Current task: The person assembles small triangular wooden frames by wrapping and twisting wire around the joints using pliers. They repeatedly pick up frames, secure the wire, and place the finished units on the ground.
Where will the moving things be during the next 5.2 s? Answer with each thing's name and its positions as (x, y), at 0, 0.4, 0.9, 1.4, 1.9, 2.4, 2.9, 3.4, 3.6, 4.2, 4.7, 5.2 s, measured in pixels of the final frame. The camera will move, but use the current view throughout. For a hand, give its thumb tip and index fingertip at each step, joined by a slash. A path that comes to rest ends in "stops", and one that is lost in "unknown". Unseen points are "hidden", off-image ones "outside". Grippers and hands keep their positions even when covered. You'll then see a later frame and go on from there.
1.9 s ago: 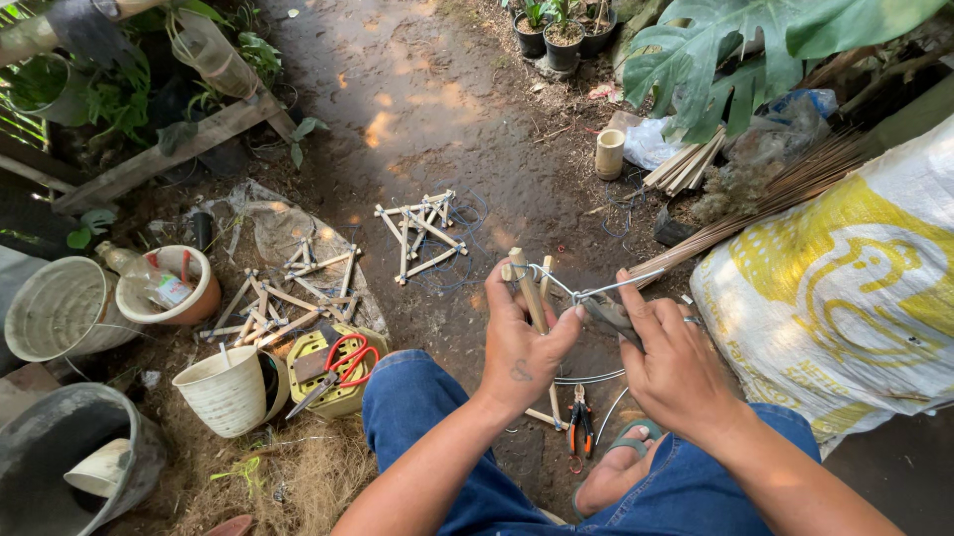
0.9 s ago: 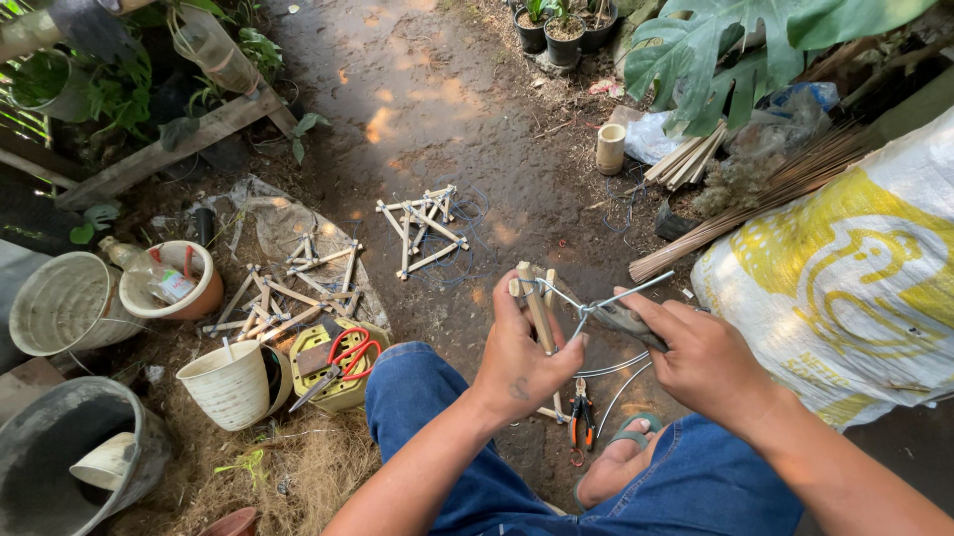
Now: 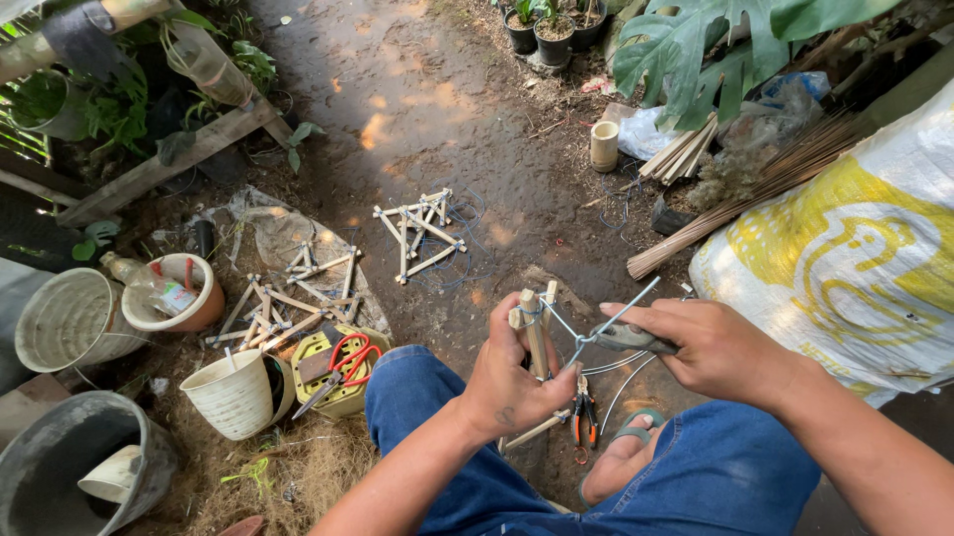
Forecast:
gray metal pliers: (632, 338) (635, 326) (678, 159) (749, 117) outside outside outside outside outside outside outside (832, 13)
small wooden triangle frame with wire hook: (535, 331) (540, 323) (541, 270) (613, 257) (661, 130) (636, 117) (631, 155) (697, 110) (714, 106) (752, 1) (733, 32) (691, 49)
larger bamboo triangle frame with blue strings: (537, 426) (550, 412) (537, 381) (524, 399) (612, 409) (558, 366) (516, 437) (664, 422) (676, 379) (569, 375) (669, 414) (708, 381)
left hand: (573, 370)/(523, 292) (577, 365)/(534, 283) (496, 234)/(542, 234) (519, 222)/(578, 211) (577, 193)/(554, 117) (551, 98)/(568, 44) (564, 92)/(592, 51) (691, 4)/(672, 7) (732, 25)/outside outside outside outside
right hand: (657, 355)/(602, 306) (661, 343)/(606, 300) (654, 194)/(634, 175) (666, 149)/(655, 154) outside outside outside outside outside outside (802, 56)/outside (715, 86)/outside

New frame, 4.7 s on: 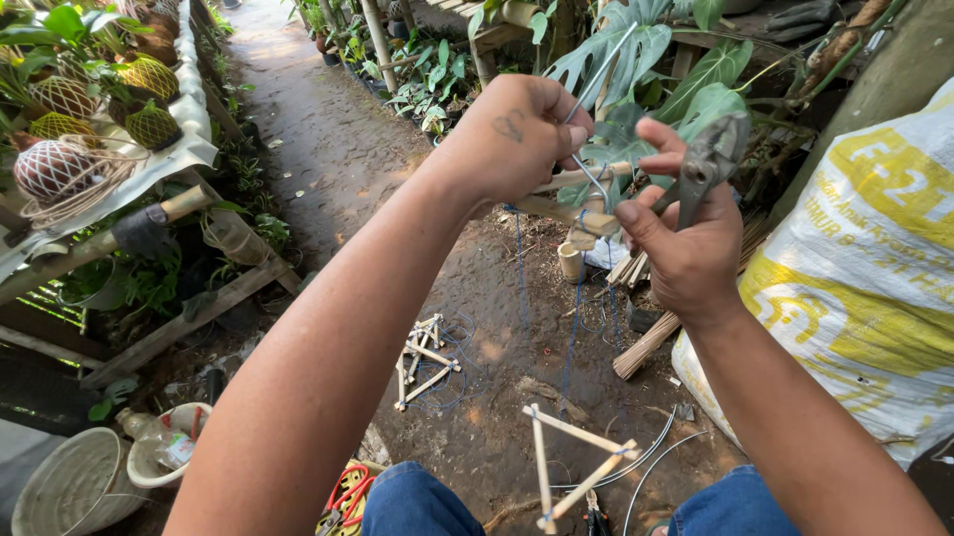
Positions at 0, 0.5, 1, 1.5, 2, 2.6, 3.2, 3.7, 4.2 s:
gray metal pliers: (704, 171) (632, 189) (591, 206) (633, 246) (573, 269) (627, 272) (645, 298) (607, 311) (605, 319)
small wooden triangle frame with wire hook: (581, 203) (559, 213) (538, 222) (490, 207) (512, 238) (541, 279) (578, 332) (572, 343) (554, 362)
larger bamboo triangle frame with blue strings: (571, 460) (594, 430) (510, 455) (560, 459) (556, 431) (517, 460) (573, 461) (514, 449) (522, 465)
left hand: (586, 132)/(592, 134) (569, 135)/(578, 136) (548, 143)/(559, 148) (480, 169)/(494, 161) (479, 202)/(492, 196) (511, 233)/(519, 225) (554, 284)/(565, 277) (541, 289)/(546, 281) (489, 301)/(502, 296)
right hand: (626, 212)/(649, 173) (577, 233)/(597, 170) (555, 232)/(579, 180) (606, 289)/(585, 254) (599, 305)/(589, 243) (608, 299)/(594, 277) (617, 307)/(601, 316) (596, 321)/(574, 324) (594, 342)/(583, 343)

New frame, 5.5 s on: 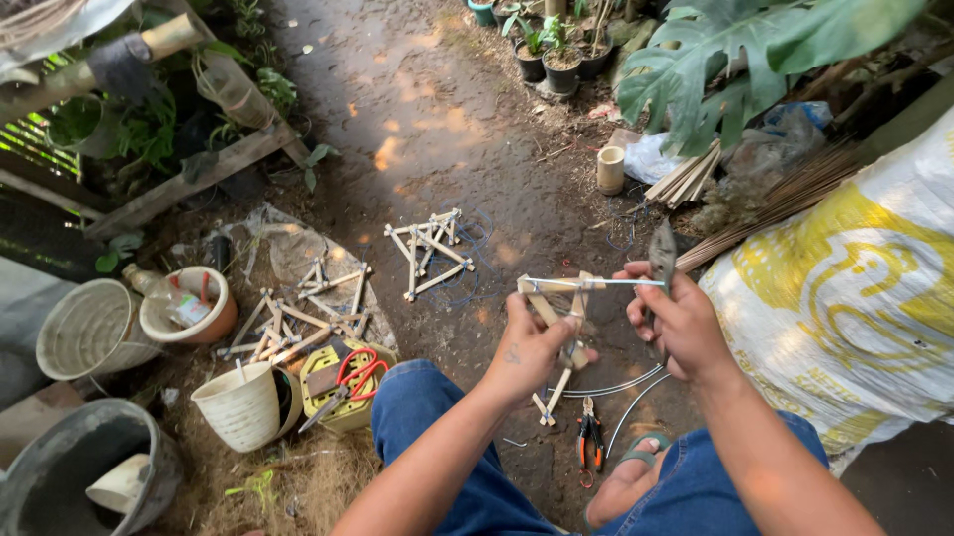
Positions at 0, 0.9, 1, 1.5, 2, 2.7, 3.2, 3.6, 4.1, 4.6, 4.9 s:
gray metal pliers: (662, 262) (653, 275) (645, 281) (703, 287) (606, 343) (583, 347) (581, 350) (578, 351) (579, 357) (581, 362) (580, 365)
small wooden triangle frame with wire hook: (558, 308) (601, 365) (604, 377) (536, 298) (507, 293) (527, 305) (528, 306) (525, 307) (527, 312) (535, 313) (536, 313)
larger bamboo triangle frame with blue strings: (549, 396) (520, 385) (518, 359) (510, 397) (524, 387) stops
left hand: (572, 314)/(550, 296) (572, 333)/(594, 333) (587, 342)/(605, 354) (541, 308)/(514, 272) (531, 305)/(501, 283) (536, 292)/(543, 286) (536, 295)/(541, 290) (534, 296)/(539, 291) (538, 298)/(542, 298) (549, 302)/(547, 299) (548, 305)/(546, 300)
right hand: (643, 284)/(633, 270) (635, 316)/(616, 302) (634, 323)/(613, 308) (677, 285)/(664, 265) (621, 393)/(605, 326) (614, 383)/(583, 318) (604, 385)/(581, 323) (591, 380)/(579, 321) (589, 374)/(577, 348) (576, 383)/(568, 371) (578, 391)/(565, 373)

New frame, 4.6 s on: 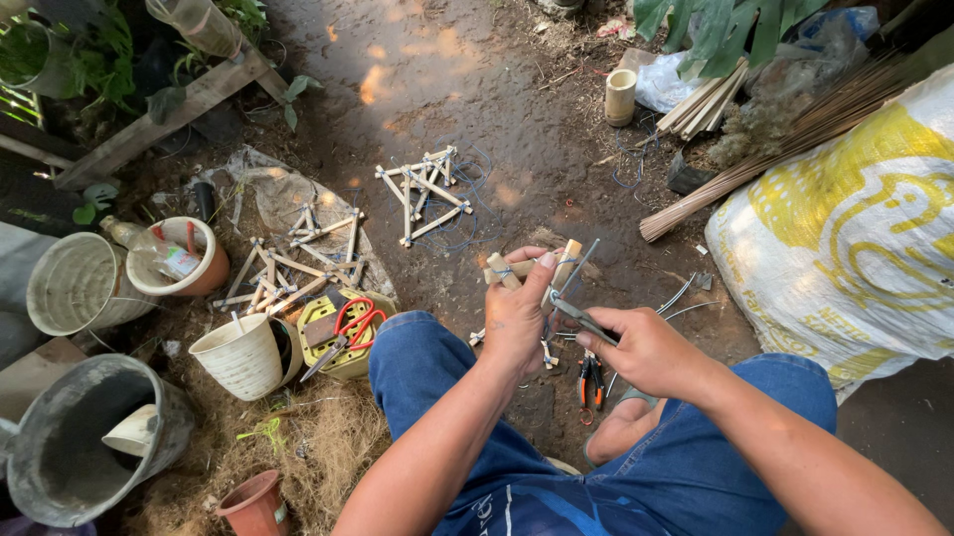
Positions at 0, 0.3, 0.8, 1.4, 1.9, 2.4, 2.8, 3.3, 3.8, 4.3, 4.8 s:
gray metal pliers: (581, 319) (581, 321) (585, 323) (597, 310) (659, 254) (674, 225) (713, 111) outside outside outside outside
small wooden triangle frame with wire hook: (534, 268) (534, 268) (541, 268) (536, 261) (544, 269) (546, 259) (602, 216) (697, 33) outside (735, 6) (731, 17)
larger bamboo triangle frame with blue strings: (522, 347) (522, 347) (522, 347) (522, 347) (522, 347) (522, 347) (505, 342) (705, 414) (665, 356) (559, 429) (690, 476)
left hand: (548, 256)/(547, 252) (548, 259)/(546, 253) (554, 261)/(547, 252) (542, 244)/(549, 242) (550, 251)/(556, 250) (568, 248)/(564, 241) (597, 242)/(590, 196) (596, 158)/(597, 119) outside outside outside
right hand: (576, 340)/(567, 328) (578, 348)/(565, 330) (579, 351)/(561, 335) (595, 337)/(585, 319) (630, 272)/(617, 248) (627, 249)/(622, 245) (666, 157)/(659, 154) outside outside outside outside

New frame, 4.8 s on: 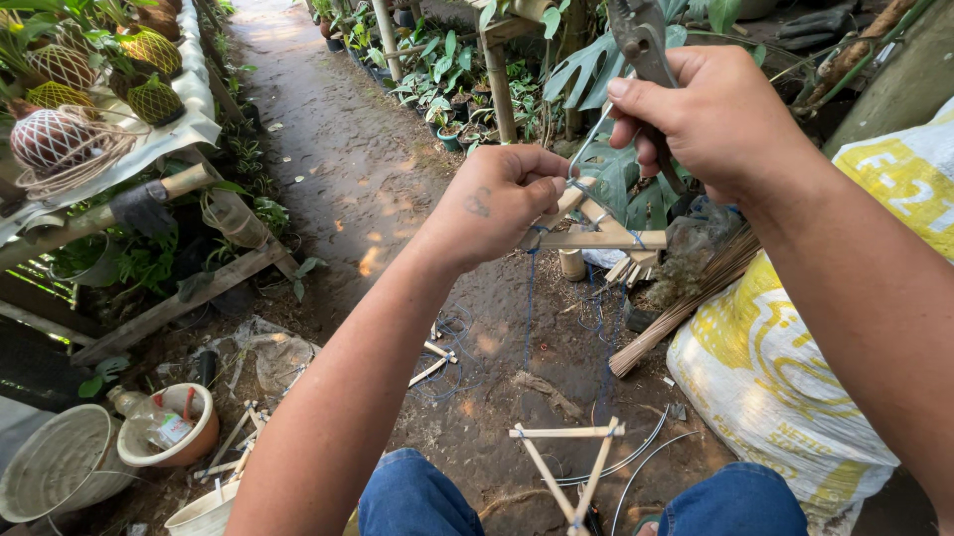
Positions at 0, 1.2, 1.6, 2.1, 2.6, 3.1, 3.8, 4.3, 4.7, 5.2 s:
gray metal pliers: (642, 54) (604, 108) (598, 108) (614, 100) (644, 288) (612, 288) (608, 293) (612, 295) stops
small wooden triangle frame with wire hook: (590, 223) (592, 265) (591, 261) (582, 262) (542, 324) (556, 363) (564, 368) (570, 381) (572, 388) (584, 383)
larger bamboo triangle frame with blue strings: (571, 463) (530, 466) (579, 451) (532, 415) (478, 469) (527, 504) (502, 455) (501, 487) (542, 501) (519, 491)
left hand: (554, 186)/(570, 178) (552, 250)/(572, 230) (541, 239)/(565, 221) (554, 218)/(566, 224) (535, 265)/(547, 273) (545, 304)/(564, 309) (560, 304)/(574, 315) (571, 324)/(563, 342) (584, 342)/(563, 354) (583, 343)/(570, 353)
right hand: (614, 88)/(619, 116) (579, 157)/(582, 174) (573, 153)/(581, 168) (585, 144)/(592, 161) (635, 310)/(603, 299) (634, 314)/(605, 244) (626, 307)/(596, 259) (634, 306)/(601, 263) (636, 301)/(615, 275) (635, 295)/(618, 276)

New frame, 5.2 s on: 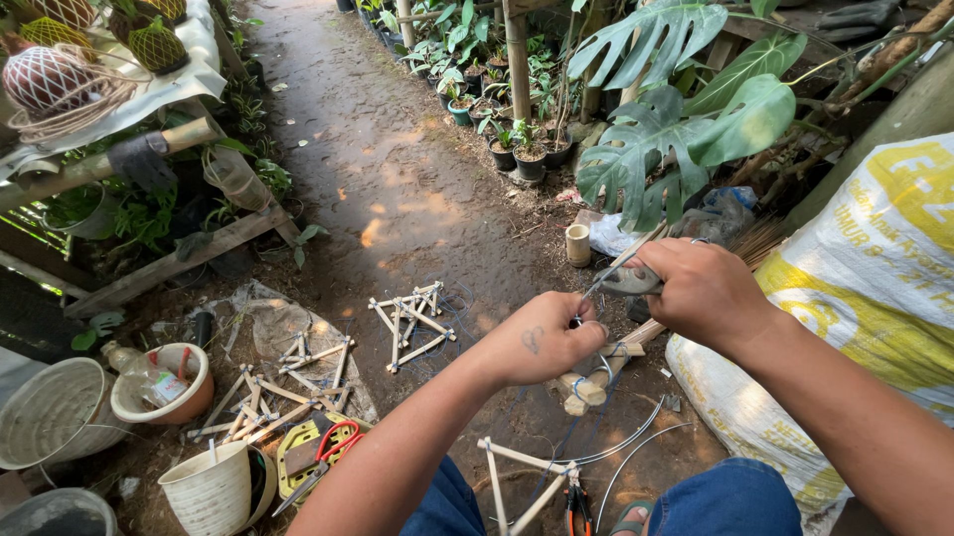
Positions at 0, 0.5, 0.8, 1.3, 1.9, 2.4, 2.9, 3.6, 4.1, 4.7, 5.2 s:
gray metal pliers: (632, 280) (616, 275) (627, 283) (673, 302) (591, 371) (600, 379) (600, 376) (581, 346) (582, 344) (570, 322) (641, 298)
small wooden triangle frame with wire hook: (593, 375) (605, 369) (568, 367) (562, 349) (526, 360) (545, 373) (548, 381) (528, 359) (549, 370) (555, 357) (592, 325)
larger bamboo triangle frame with blue strings: (522, 482) (516, 472) (541, 485) (507, 460) (483, 438) (476, 438) (476, 438) (477, 444) (483, 448) (491, 437) (539, 446)
left hand: (597, 335)/(581, 344) (602, 323)/(587, 338) (572, 304)/(562, 318) (557, 296)/(554, 311) (535, 352)/(540, 350) (549, 386)/(557, 373) (552, 381)/(553, 386) (546, 340)/(541, 354) (550, 363)/(560, 356) (548, 326)/(559, 333) (558, 312)/(577, 292)
right hand: (653, 288)/(637, 267) (634, 272)/(626, 252) (653, 283)/(640, 247) (676, 329)/(647, 306) (602, 403)/(579, 387) (603, 400)/(578, 358) (618, 407)/(574, 345) (600, 359)/(588, 347) (602, 362)/(583, 347) (602, 339)/(582, 313) (667, 301)/(630, 276)

